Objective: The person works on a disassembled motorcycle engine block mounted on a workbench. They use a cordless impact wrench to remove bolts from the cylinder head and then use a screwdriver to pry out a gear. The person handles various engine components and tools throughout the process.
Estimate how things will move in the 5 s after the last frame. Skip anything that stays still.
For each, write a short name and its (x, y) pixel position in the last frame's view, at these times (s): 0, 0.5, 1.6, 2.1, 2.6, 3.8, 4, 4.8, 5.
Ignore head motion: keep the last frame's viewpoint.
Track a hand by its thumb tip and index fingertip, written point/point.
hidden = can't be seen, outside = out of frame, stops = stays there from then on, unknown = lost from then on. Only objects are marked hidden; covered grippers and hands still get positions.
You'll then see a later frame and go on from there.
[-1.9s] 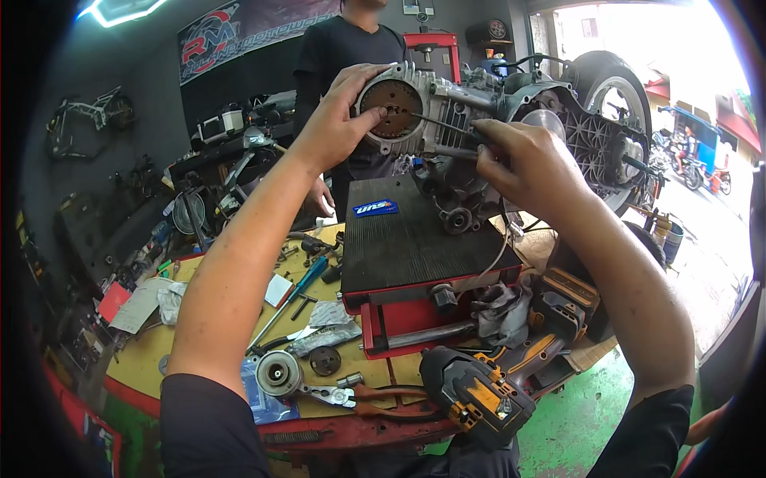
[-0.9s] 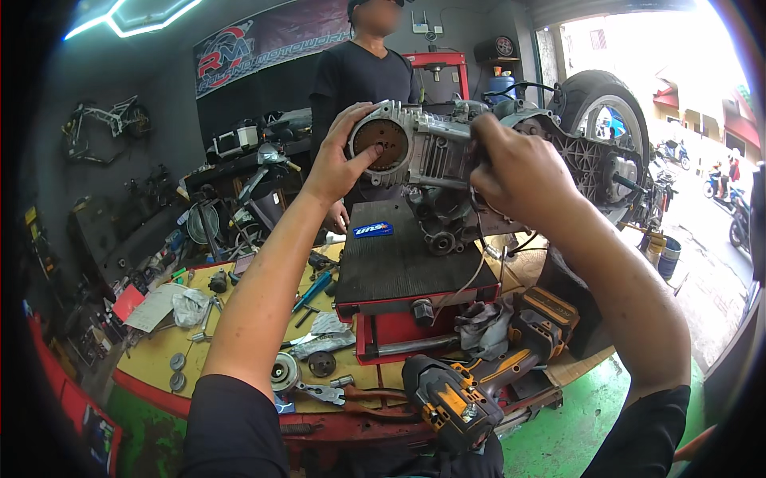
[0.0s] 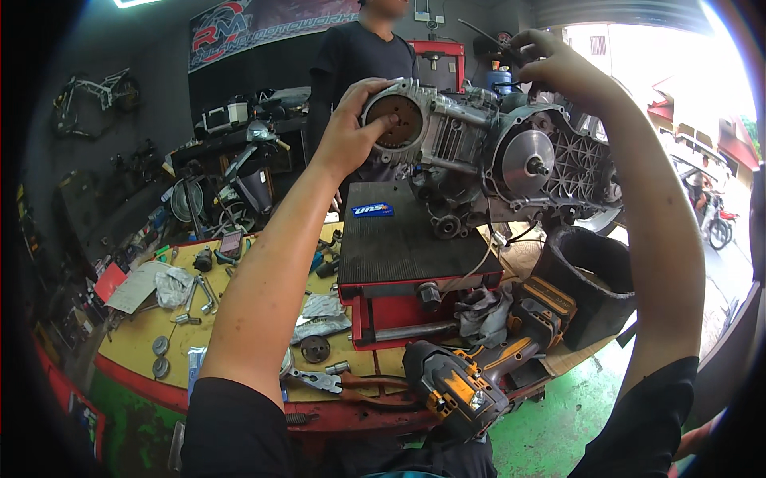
red-handled screwdriver: (502, 45) (532, 47) (490, 43) (488, 42) (491, 43) (489, 47) (499, 44) (486, 48) (484, 49)
right hand: (519, 74)/(507, 45) (534, 15)/(544, 14) (486, 20)/(496, 9) (478, 8)/(488, 8) (479, 6)/(487, 5) outside/(496, 0) outside (477, 6)/outside (475, 9)/(487, 2)

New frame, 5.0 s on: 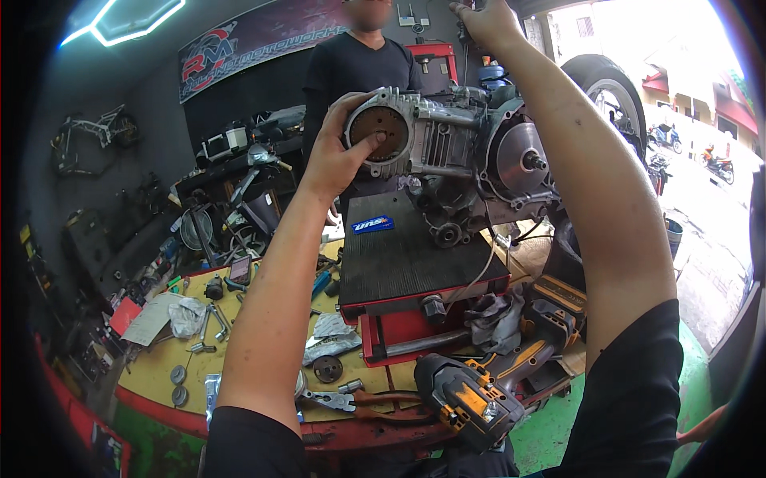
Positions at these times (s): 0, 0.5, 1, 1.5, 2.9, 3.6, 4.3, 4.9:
red-handled screwdriver: (469, 45) (453, 47) (468, 42) (477, 38) (445, 127) (409, 254) (421, 257) (418, 255)
left hand: (381, 136)/(372, 98) (371, 139)/(360, 101) (380, 133)/(375, 97) (384, 130)/(380, 98) (391, 131)/(388, 90) (390, 122)/(378, 88) (388, 112)/(381, 73) (389, 116)/(386, 85)
right hand: (454, 5)/outside (441, 7)/(450, 1) outside outside (442, 123)/(446, 93) (423, 281)/(403, 256) (426, 281)/(418, 248) (338, 376)/(339, 354)

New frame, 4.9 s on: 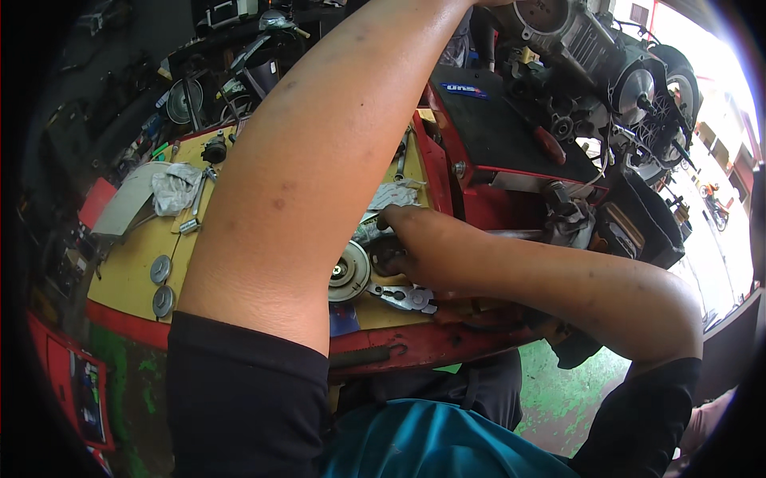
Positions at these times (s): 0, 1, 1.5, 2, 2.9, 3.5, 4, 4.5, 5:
dark round metal plate: (384, 255) (530, 266) (575, 65) (532, 6) outside outside (529, 4) stops
small silver bolt: hidden (524, 271) (556, 52) hidden hidden hidden (598, 1) (590, 8) (562, 3)
left hand: outside outside outside outside (524, 20)/outside (514, 17)/outside stops
right hand: (391, 265)/(391, 236) (532, 286)/(542, 278) (588, 83)/(585, 58) (543, 17)/outside (541, 16)/(538, 4) (543, 18)/(543, 3) (608, 15)/(611, 6) (596, 23)/(597, 11) (566, 19)/(569, 4)

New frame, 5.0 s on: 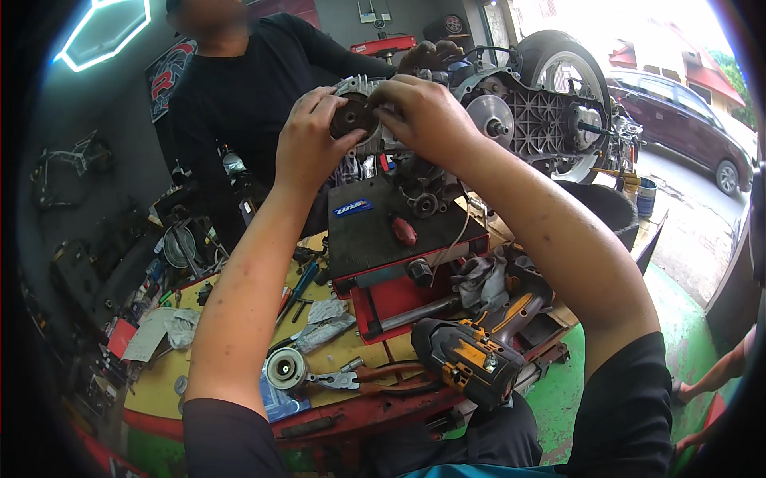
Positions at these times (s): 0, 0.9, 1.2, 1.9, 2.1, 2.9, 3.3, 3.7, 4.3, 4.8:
right hand: (380, 114)/(377, 98) (362, 126)/(363, 115) (358, 124)/(370, 115) (364, 128)/(376, 122) (358, 131)/(375, 126) (348, 119)/(376, 122) (349, 115)/(375, 117) (359, 120)/(375, 117) (361, 120)/(377, 115) (366, 121)/(379, 117)

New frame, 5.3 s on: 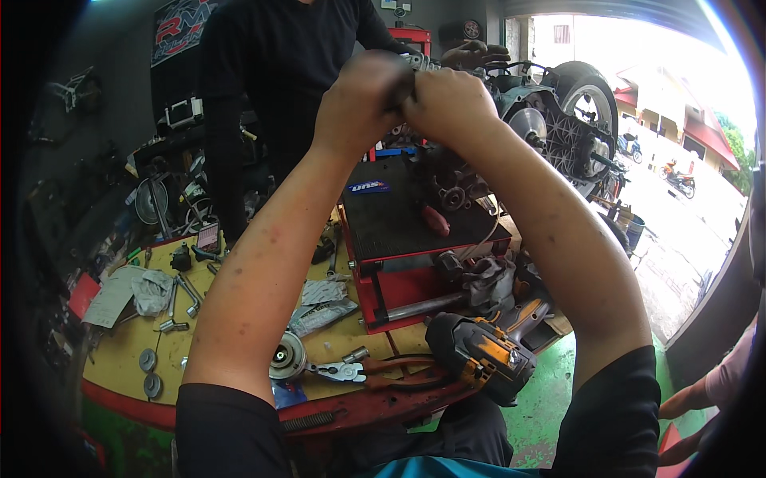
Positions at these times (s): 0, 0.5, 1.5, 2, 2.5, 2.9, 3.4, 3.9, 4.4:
left hand: (398, 102)/(399, 71) (397, 99)/(400, 70) (399, 98)/(399, 72) (398, 99)/(397, 71) (396, 98)/(397, 70) (395, 102)/(397, 71) (391, 110)/(392, 74) (390, 109)/(393, 75) (379, 119)/(389, 69)
right hand: (405, 95)/(423, 100) (407, 99)/(423, 97) (399, 94)/(422, 100) (406, 95)/(421, 97) (406, 99)/(418, 96) (408, 105)/(414, 99) (462, 152)/(488, 165) (544, 342)/(527, 338) (529, 318)/(511, 332)

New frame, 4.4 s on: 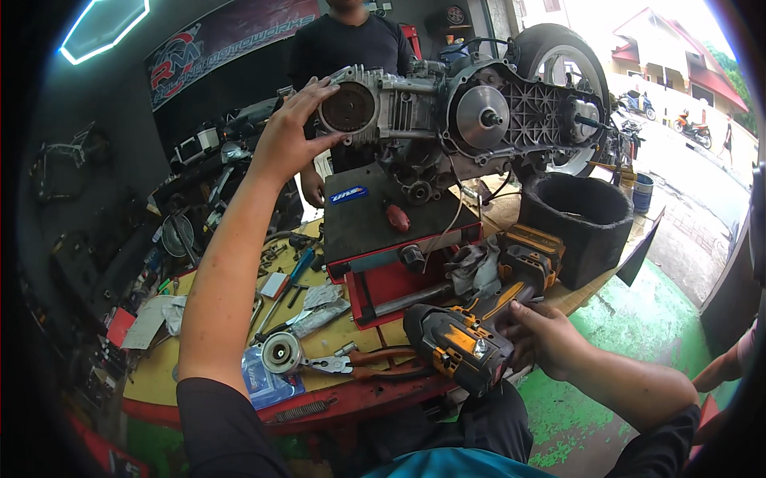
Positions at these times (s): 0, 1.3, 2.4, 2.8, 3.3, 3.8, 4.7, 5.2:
black and orange cordless impact wrench: (488, 319) (543, 346) (682, 300) (662, 310) (611, 337) (568, 317) (560, 307) (560, 316)
chrome socket: (345, 350) (345, 350) (345, 350) (345, 350) (353, 344) (345, 332) (484, 254) (530, 273)
left hand: (337, 133)/(334, 86) (348, 120)/(326, 70) (471, 174)/(475, 147) (330, 257)/(325, 245) (358, 344)/(347, 339) (345, 340)/(348, 323) (470, 249)/(483, 185) (526, 268)/(535, 223)
right hand: (515, 302)/(505, 317) (539, 372)/(541, 337) (631, 283)/(645, 252) (663, 298)/(668, 265) (654, 324)/(646, 288) (546, 340)/(538, 285) (521, 333)/(514, 280) (516, 342)/(512, 290)

